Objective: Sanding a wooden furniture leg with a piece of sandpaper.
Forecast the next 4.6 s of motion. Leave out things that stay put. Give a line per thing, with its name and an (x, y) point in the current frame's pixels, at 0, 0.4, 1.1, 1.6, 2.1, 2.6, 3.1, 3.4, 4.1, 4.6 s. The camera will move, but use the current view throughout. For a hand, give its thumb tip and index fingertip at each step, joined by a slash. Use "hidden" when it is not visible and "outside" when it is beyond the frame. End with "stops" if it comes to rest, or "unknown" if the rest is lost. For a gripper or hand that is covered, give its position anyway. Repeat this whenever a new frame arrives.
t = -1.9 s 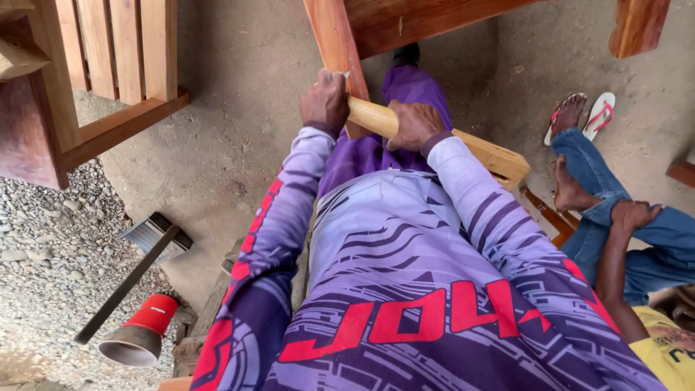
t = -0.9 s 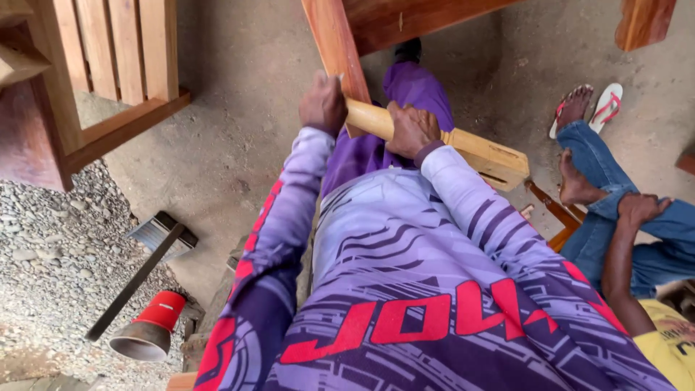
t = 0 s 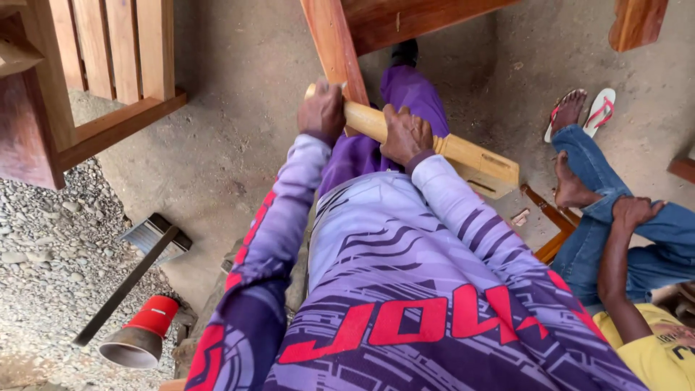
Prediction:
folded gray sandpaper piece: (340, 87) (336, 95) (311, 118) (329, 98) (327, 116) (332, 97) (331, 113) (329, 117) (322, 103) (325, 99)
left hand: (339, 99)/(335, 95) (334, 109)/(334, 97) (319, 124)/(316, 121) (336, 110)/(332, 106) (328, 123)/(328, 112) (336, 109)/(330, 108) (333, 120)/(334, 108) (331, 126)/(331, 108) (330, 105)/(324, 106) (335, 103)/(330, 98)
right hand: (389, 141)/(391, 119) (389, 141)/(391, 117) (386, 145)/(390, 120) (388, 153)/(391, 124) (389, 151)/(391, 124) (387, 156)/(388, 130) (395, 150)/(390, 131) (397, 149)/(390, 131) (389, 154)/(392, 127) (389, 148)/(392, 124)

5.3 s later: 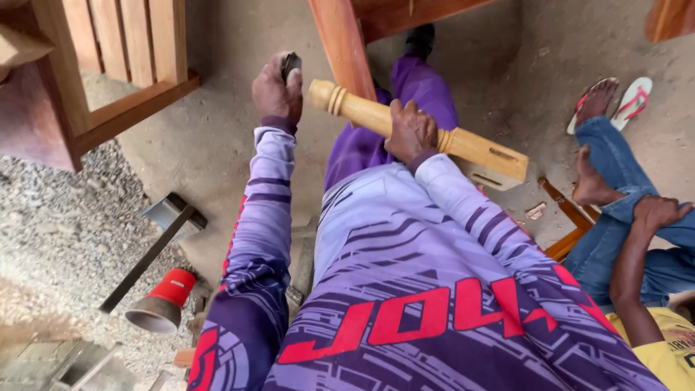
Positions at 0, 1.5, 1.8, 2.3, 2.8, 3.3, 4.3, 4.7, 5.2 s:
folded gray sandpaper piece: (290, 65) (315, 84) (323, 94) (334, 100) (324, 95) (333, 101) (343, 94) (344, 92) (337, 84)
left hand: (293, 72)/(285, 60) (316, 100)/(320, 75) (329, 104)/(326, 84) (332, 108)/(334, 90) (328, 104)/(324, 86) (327, 111)/(329, 92) (348, 99)/(347, 82) (346, 105)/(346, 86) (344, 89)/(337, 83)

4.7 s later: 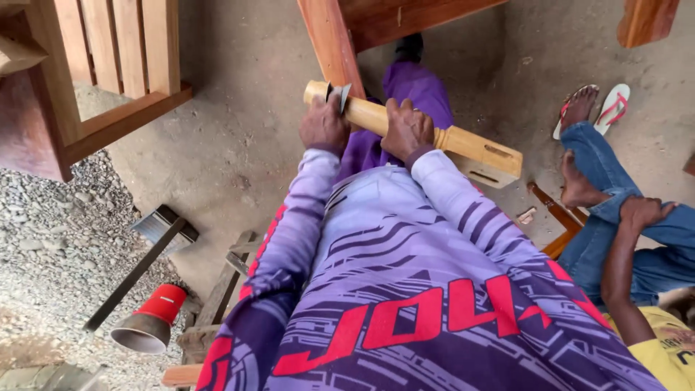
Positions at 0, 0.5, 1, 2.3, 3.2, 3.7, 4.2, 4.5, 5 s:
turned wooden furniture leg: (413, 128) (415, 128) (421, 133) (418, 122) (421, 115) (424, 117) (418, 122) (417, 121) (410, 125)
folded gray sandpaper piece: (339, 97) (331, 89) (338, 80) (337, 79) (340, 71) (342, 72) (335, 86) (334, 84) (343, 78)
left hand: (340, 110)/(340, 91) (338, 93)/(331, 87) (341, 92)/(338, 87) (337, 106)/(338, 90) (341, 91)/(341, 85) (342, 105)/(344, 95) (333, 100)/(339, 82) (329, 101)/(336, 83) (346, 94)/(347, 77)
right hand: (390, 135)/(393, 113) (393, 133)/(394, 113) (395, 135)/(395, 115) (390, 136)/(396, 108) (390, 129)/(397, 105) (393, 134)/(406, 105) (384, 136)/(398, 124) (385, 129)/(399, 122) (378, 139)/(394, 112)

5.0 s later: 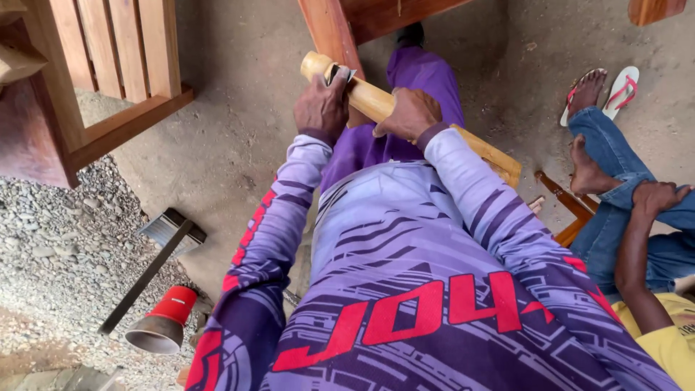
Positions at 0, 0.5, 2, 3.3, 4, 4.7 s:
folded gray sandpaper piece: (341, 75) (340, 94) (339, 89) (332, 98) (344, 90) (344, 85)
left hand: (345, 91)/(345, 74) (339, 105)/(344, 77) (335, 103)/(341, 85) (328, 96)/(332, 79) (339, 86)/(339, 77) (336, 77)/(337, 73)
right hand: (378, 135)/(395, 107) (380, 131)/(394, 102) (375, 137)/(391, 103) (388, 144)/(393, 112) (394, 131)/(396, 112) (391, 139)/(394, 114)

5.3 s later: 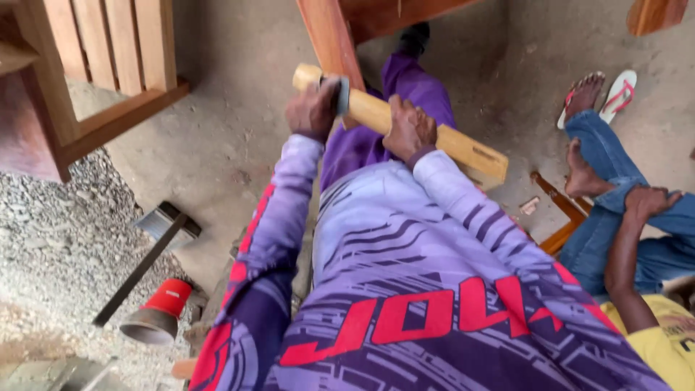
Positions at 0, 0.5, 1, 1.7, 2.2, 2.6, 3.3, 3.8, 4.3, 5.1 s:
folded gray sandpaper piece: (340, 95) (339, 90) (346, 86) (346, 92) (349, 89) (348, 99) (352, 105) (346, 92) (347, 87) (355, 80)
left hand: (337, 88)/(339, 78) (339, 79)/(335, 73) (343, 74)/(342, 68) (344, 84)/(344, 79) (342, 89)/(344, 83) (343, 96)/(342, 92) (348, 91)/(346, 88) (342, 87)/(340, 82) (344, 84)/(340, 78) (348, 76)/(348, 71)
right hand: (393, 131)/(394, 108) (393, 136)/(397, 109) (398, 136)/(402, 114) (398, 139)/(400, 115) (397, 140)/(400, 114) (398, 137)/(400, 112) (396, 137)/(398, 110) (397, 135)/(399, 109) (404, 123)/(409, 102) (405, 131)/(408, 108)

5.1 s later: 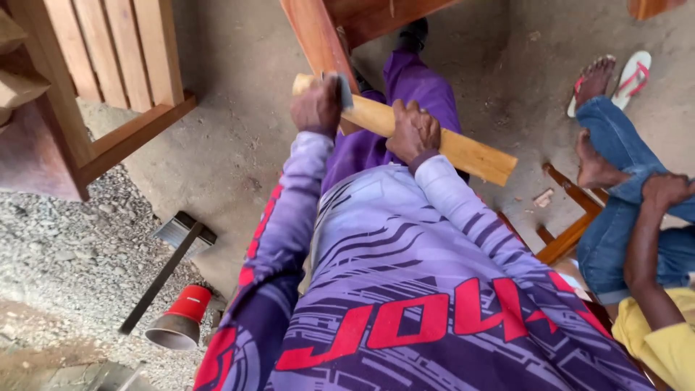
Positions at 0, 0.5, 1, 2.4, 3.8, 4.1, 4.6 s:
folded gray sandpaper piece: (343, 91) (343, 108) (346, 90) (360, 111) (342, 106) (341, 103) (344, 90)
left hand: (336, 87)/(336, 82) (335, 97)/(335, 91) (340, 83)/(337, 87) (350, 109)/(350, 102) (340, 104)/(341, 101) (342, 102)/(343, 93) (336, 91)/(334, 93)

